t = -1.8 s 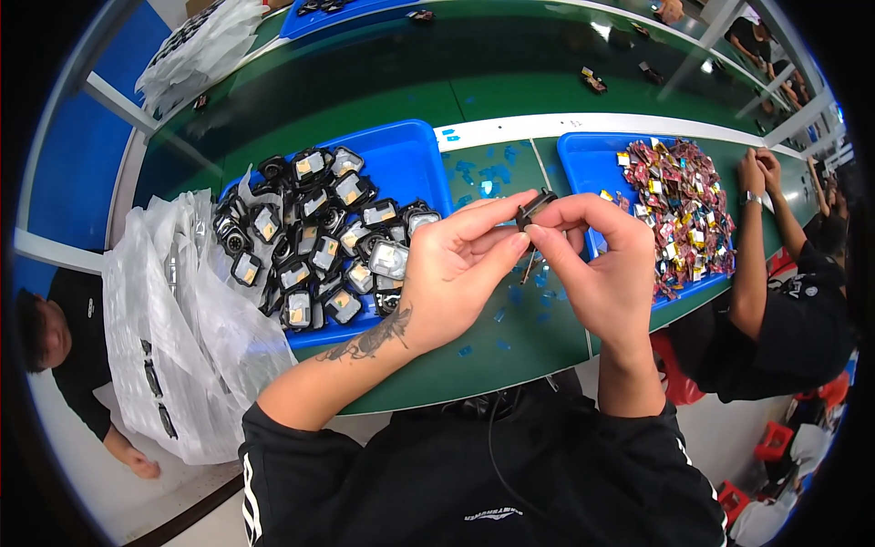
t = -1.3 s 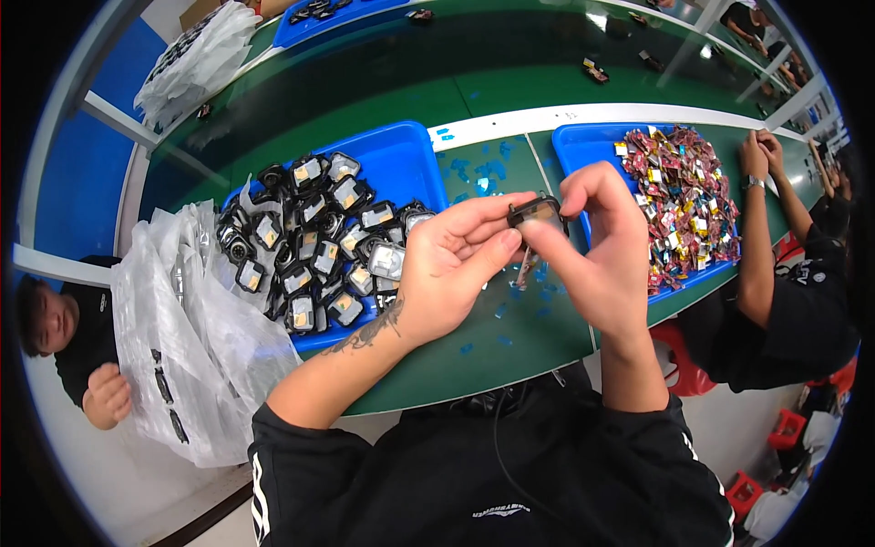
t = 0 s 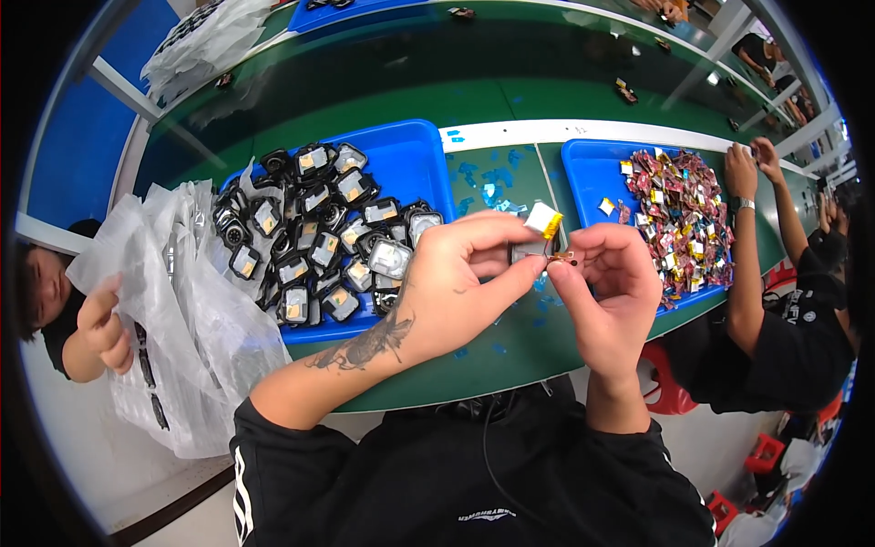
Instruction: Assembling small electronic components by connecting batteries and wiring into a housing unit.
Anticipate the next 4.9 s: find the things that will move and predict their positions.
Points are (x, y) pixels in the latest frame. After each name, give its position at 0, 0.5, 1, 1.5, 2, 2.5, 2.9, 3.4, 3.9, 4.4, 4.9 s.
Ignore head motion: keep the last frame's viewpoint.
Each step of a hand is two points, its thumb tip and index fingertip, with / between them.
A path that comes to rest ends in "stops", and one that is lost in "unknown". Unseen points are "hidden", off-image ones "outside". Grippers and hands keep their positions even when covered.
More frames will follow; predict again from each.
black plastic housing: (533, 250) (532, 245) (463, 125) (529, 89) stops
red circuit board with battery: (550, 235) (533, 244) (457, 116) (528, 82) stops
black plastic housing: hidden hidden hidden hidden (444, 187) (470, 189) (474, 179) (519, 219) (513, 221) (496, 200) (508, 216)
red circuit board with battery: hidden hidden hidden hidden hidden (628, 221) (627, 238) (531, 265) (531, 274) (534, 251) (538, 269)
left hand: (534, 267)/(545, 240) (532, 264)/(545, 213) (410, 173)/(421, 128) (360, 204)/(359, 174) (453, 179)/(451, 173) (484, 209)/(497, 166) (483, 214)/(504, 215) (534, 285)/(536, 255) (533, 289)/(532, 269) (527, 259)/(525, 249) (534, 271)/(529, 266)
right hand: (548, 268)/(573, 238) (543, 257)/(577, 221) (506, 132)/(511, 101) (533, 84)/(546, 76) (624, 238)/(628, 228) (631, 243)/(634, 227) (634, 238)/(638, 225) (555, 268)/(557, 249) (566, 261)/(557, 266) (562, 243)/(553, 241) (570, 254)/(561, 250)

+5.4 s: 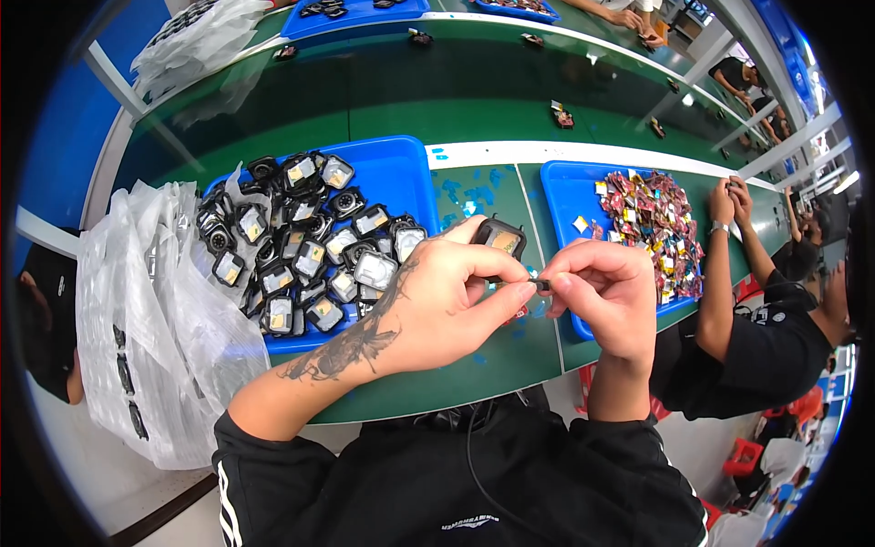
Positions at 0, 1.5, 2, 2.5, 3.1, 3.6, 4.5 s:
black plastic housing: (500, 239) (491, 223) (509, 215) (514, 220) (522, 240) (505, 220) (514, 259)
red circuit board with battery: (528, 291) (545, 233) (507, 260) (511, 259) (516, 288) (519, 262) (523, 283)
left hand: (521, 294)/(519, 293) (499, 241)/(514, 208) (500, 244)/(508, 195) (504, 247)/(513, 203) (503, 256)/(524, 219) (489, 231)/(503, 185) (507, 307)/(525, 276)
right hand: (554, 278)/(545, 274) (557, 239)/(560, 224) (520, 243)/(516, 224) (522, 240)/(523, 228) (521, 247)/(560, 242) (544, 278)/(557, 240) (553, 282)/(558, 282)

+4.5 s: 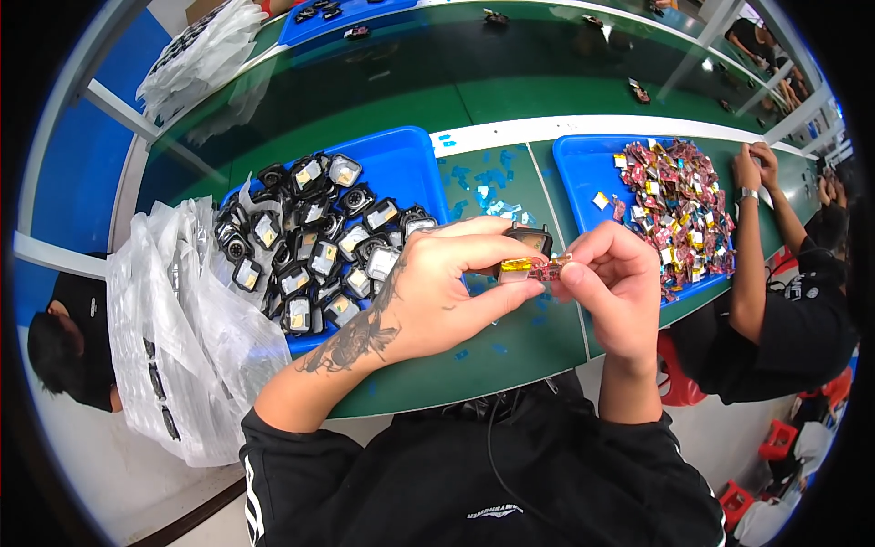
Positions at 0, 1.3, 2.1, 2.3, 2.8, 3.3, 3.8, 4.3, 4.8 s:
black plastic housing: (526, 243) (522, 219) (522, 240) (514, 230) (488, 87) (570, 79) stops
red circuit board with battery: (536, 268) (528, 251) (502, 258) (494, 243) (480, 90) (565, 76) stops
left hand: (517, 295)/(534, 262) (520, 269)/(534, 211) (518, 268)/(522, 209) (509, 259)/(501, 200) (344, 182)/(351, 150) (376, 199)/(367, 180) (370, 207)/(358, 195) (382, 203)/(377, 187) (451, 202)/(444, 184)
right hand: (564, 266)/(570, 266) (543, 258)/(571, 229) (534, 258)/(569, 230) (517, 253)/(547, 219) (485, 101)/(500, 80) (578, 96)/(566, 88) unknown

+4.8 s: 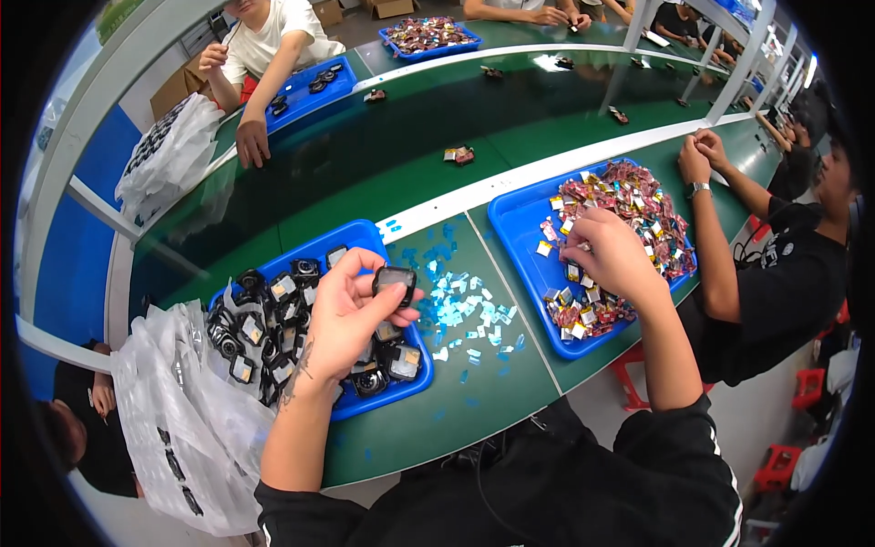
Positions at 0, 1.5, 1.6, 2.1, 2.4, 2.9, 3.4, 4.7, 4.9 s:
black plastic housing: (394, 286) (405, 298) (414, 289) (441, 302) (441, 310) (443, 313) stops
red circuit board with battery: hidden (563, 262) (546, 279) (469, 335) (474, 337) (478, 338) (481, 346) (471, 350) (481, 341)
left hand: (398, 286)/(391, 270) (408, 285)/(421, 263) (432, 292)/(440, 259) (483, 349)/(478, 334) (478, 346)/(474, 331) (477, 348)/(478, 334) (476, 350)/(474, 336) (477, 356)/(472, 347) (473, 347)/(470, 335)
right hand: (569, 264)/(574, 245) (575, 256)/(581, 253) (567, 268)/(568, 265) (493, 320)/(492, 313) (502, 320)/(503, 318) (497, 309)/(500, 309) (494, 330)/(496, 339) (502, 331)/(496, 333) (500, 324)/(494, 333)

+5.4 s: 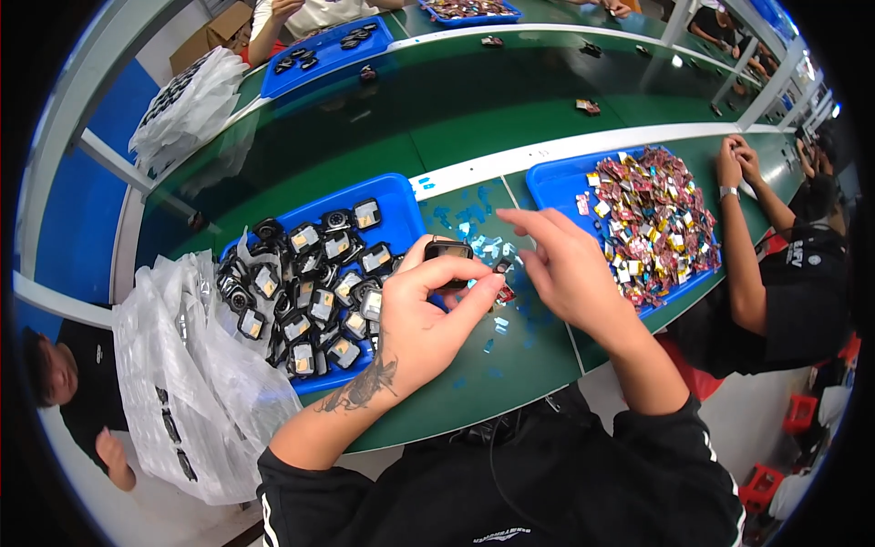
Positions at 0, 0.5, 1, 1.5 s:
black plastic housing: (448, 256) (470, 255) (496, 251) (497, 251)
red circuit board with battery: (500, 287) (510, 267) (504, 279) (502, 294)
left hand: (494, 286)/(492, 276) (482, 271)/(489, 228) (488, 276)/(492, 219) (494, 286)/(500, 226)
right hand: (524, 251)/(518, 234) (526, 263)/(521, 245) (514, 266)/(512, 252) (506, 271)/(510, 262)

